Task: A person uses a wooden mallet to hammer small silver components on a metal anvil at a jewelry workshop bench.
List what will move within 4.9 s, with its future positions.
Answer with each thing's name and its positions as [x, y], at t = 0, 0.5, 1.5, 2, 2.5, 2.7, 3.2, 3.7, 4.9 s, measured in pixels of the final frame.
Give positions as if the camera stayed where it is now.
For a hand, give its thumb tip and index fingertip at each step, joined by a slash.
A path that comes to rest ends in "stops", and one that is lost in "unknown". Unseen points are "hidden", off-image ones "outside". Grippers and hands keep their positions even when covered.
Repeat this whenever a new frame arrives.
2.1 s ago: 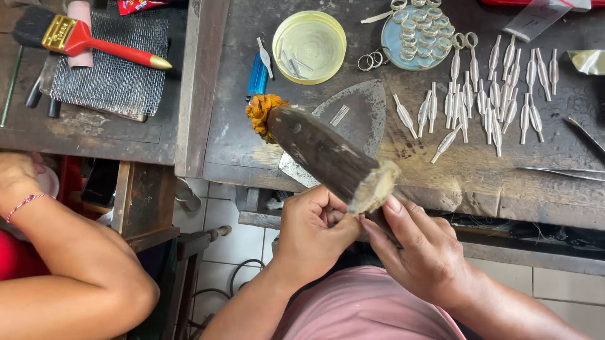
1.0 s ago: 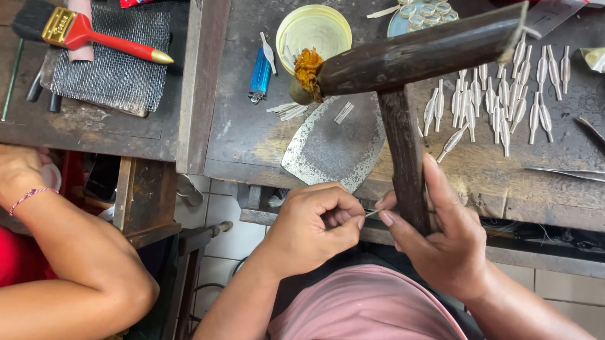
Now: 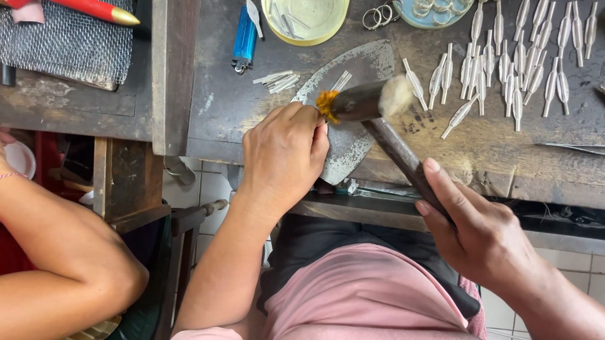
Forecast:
wooden mallet with orange cloth on its head: [380, 126] [379, 125] [387, 126] [391, 124] [385, 117] [363, 120] [368, 131] [402, 132] [389, 113]
left hand: [318, 126]/[308, 135] [318, 125]/[308, 136] [341, 168]/[327, 140] [335, 163]/[321, 141] [321, 155]/[307, 139] [317, 154]/[304, 139] [312, 150]/[301, 136] [343, 176]/[328, 133] [329, 147]/[321, 141]
right hand: [425, 212]/[434, 168] [424, 212]/[431, 167] [426, 212]/[441, 171] [426, 213]/[442, 173] [416, 208]/[434, 170] [403, 207]/[411, 162] [408, 212]/[417, 173] [426, 220]/[450, 185] [422, 202]/[442, 166]

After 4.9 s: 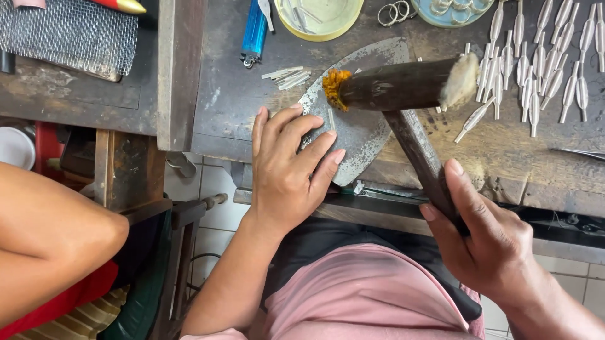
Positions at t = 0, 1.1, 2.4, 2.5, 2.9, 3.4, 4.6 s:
wooden mallet with orange cloth on its head: [402, 114] [370, 153] [420, 121] [424, 123] [420, 130] [427, 138] [404, 143]
small thin silver strip: [331, 119] hidden [337, 134] [338, 132] [335, 126] [332, 118] [331, 107]
left hand: [340, 149]/[332, 141] [313, 145]/[309, 140] [333, 123]/[335, 116] [336, 120]/[336, 112] [347, 151]/[340, 132] [343, 151]/[338, 139] [345, 150]/[336, 131]
right hand: [432, 207]/[456, 171] [410, 233]/[420, 191] [447, 215]/[472, 168] [450, 219]/[478, 172] [442, 221]/[449, 180] [440, 221]/[461, 171] [429, 215]/[445, 172]

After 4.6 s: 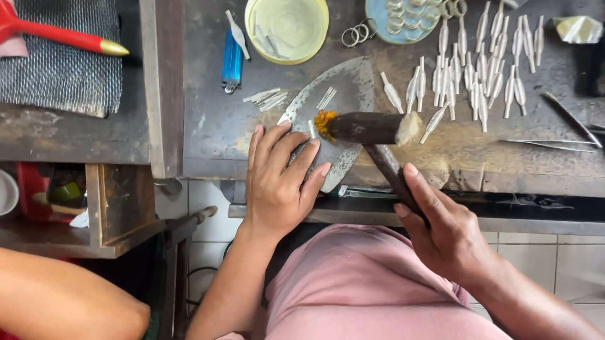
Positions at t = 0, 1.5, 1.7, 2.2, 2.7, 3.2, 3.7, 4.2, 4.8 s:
wooden mallet with orange cloth on its head: [377, 150] [364, 167] [361, 165] [373, 151] [379, 147] [388, 145] [395, 144] [376, 137] [365, 150]
small thin silver strip: [312, 129] [312, 129] [312, 129] [322, 144] [326, 161] [314, 149] [301, 137] [311, 145] [311, 145]
left hand: [326, 163]/[317, 147] [306, 159]/[301, 152] [306, 158]/[300, 151] [340, 187]/[323, 160] [321, 173]/[317, 178] [294, 152]/[310, 143] [333, 167]/[316, 140] [328, 171]/[320, 155] [320, 171]/[314, 161]
right hand: [405, 211]/[413, 173] [393, 218]/[395, 180] [393, 217]/[396, 179] [400, 211]/[409, 171] [404, 212]/[414, 171] [409, 209]/[427, 173] [412, 208]/[431, 173] [402, 203]/[413, 165] [395, 209]/[401, 173]

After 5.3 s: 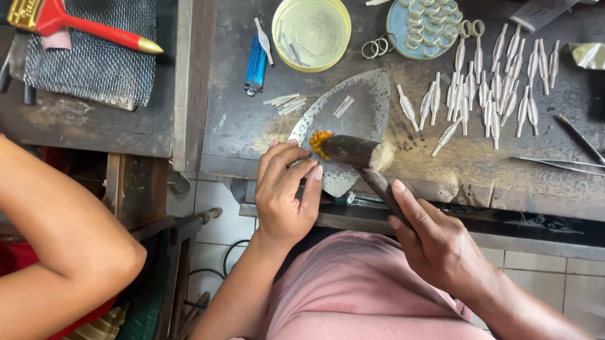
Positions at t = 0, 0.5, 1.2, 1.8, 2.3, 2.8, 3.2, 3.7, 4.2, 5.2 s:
wooden mallet with orange cloth on its head: [368, 172] [386, 162] [379, 130] [366, 118] [391, 126] [383, 153] [383, 150] [401, 135] [432, 81] [418, 162]
small thin silver strip: hidden hidden [355, 211] [358, 214] [327, 139] [313, 127] [303, 118] [290, 106] stops
small thin silver strip: [342, 106] [342, 106] [342, 106] [342, 106] [342, 106] [342, 106] [342, 106] [346, 100] [350, 95] hidden
left hand: [317, 168]/[316, 162] [343, 179]/[327, 151] [348, 216]/[348, 213] [349, 219]/[351, 223] [309, 149]/[313, 156] [318, 146]/[313, 154] [318, 146]/[313, 157] [278, 114]/[278, 118] [345, 103]/[342, 96] [330, 96]/[345, 96]
right hand: [398, 224]/[400, 187] [410, 222]/[422, 183] [388, 212]/[406, 158] [374, 209]/[394, 146] [416, 200]/[430, 158] [414, 213]/[420, 176] [411, 210]/[418, 174] [420, 203]/[438, 166] [430, 172]/[458, 119] [422, 169]/[422, 146]

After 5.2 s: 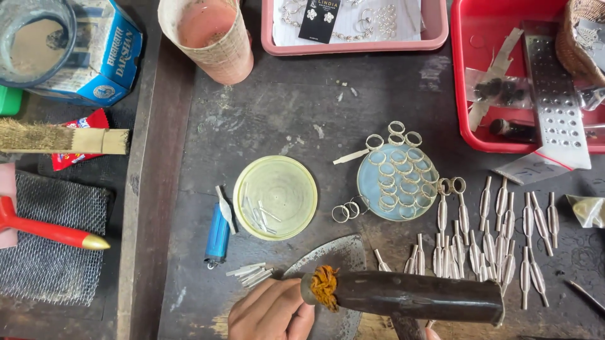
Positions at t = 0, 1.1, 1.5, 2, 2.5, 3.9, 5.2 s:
wooden mallet with orange cloth on its head: [408, 314] [409, 291] [413, 283] [386, 312] outside outside [322, 317]
small thin silver strip: hidden [317, 300] [308, 330] outside outside outside outside
left hand: [289, 298]/[303, 305] [296, 308]/[305, 309] outside outside outside outside outside
right hand: [413, 328]/[412, 289] outside/[434, 326] outside/[440, 338] outside outside outside outside

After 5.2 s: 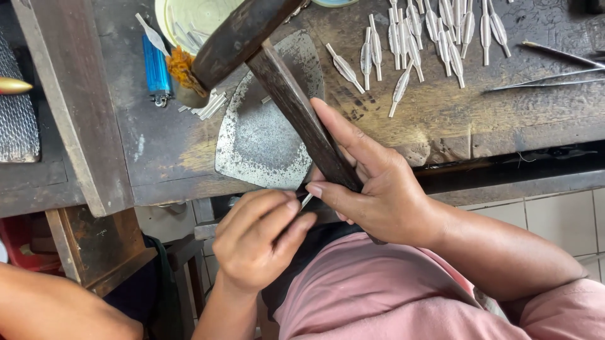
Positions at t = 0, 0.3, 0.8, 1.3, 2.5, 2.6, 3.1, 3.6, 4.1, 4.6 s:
wooden mallet with orange cloth on its head: [267, 64] [268, 63] [321, 89] [340, 132] [252, 169] [258, 170] [314, 83] [326, 49] [332, 126] [319, 140]
small thin silver strip: [307, 199] [308, 198] [274, 140] [268, 143] hidden hidden [312, 195] [314, 194] hidden hidden
left hand: [307, 219]/[293, 202] [300, 207]/[301, 213] [257, 152]/[265, 159] [253, 147]/[255, 168] [291, 189]/[289, 185] [295, 189]/[287, 200] [312, 202]/[311, 204] [308, 203]/[307, 207] [253, 150]/[252, 163] [255, 153]/[251, 169]
right hand: [313, 188]/[318, 101] [316, 187]/[324, 103] [365, 178]/[376, 124] [389, 190]/[390, 150] [307, 201]/[304, 170] [312, 195]/[312, 172] [326, 191]/[359, 122] [330, 187]/[367, 95] [381, 189]/[376, 152] [375, 199]/[364, 160]

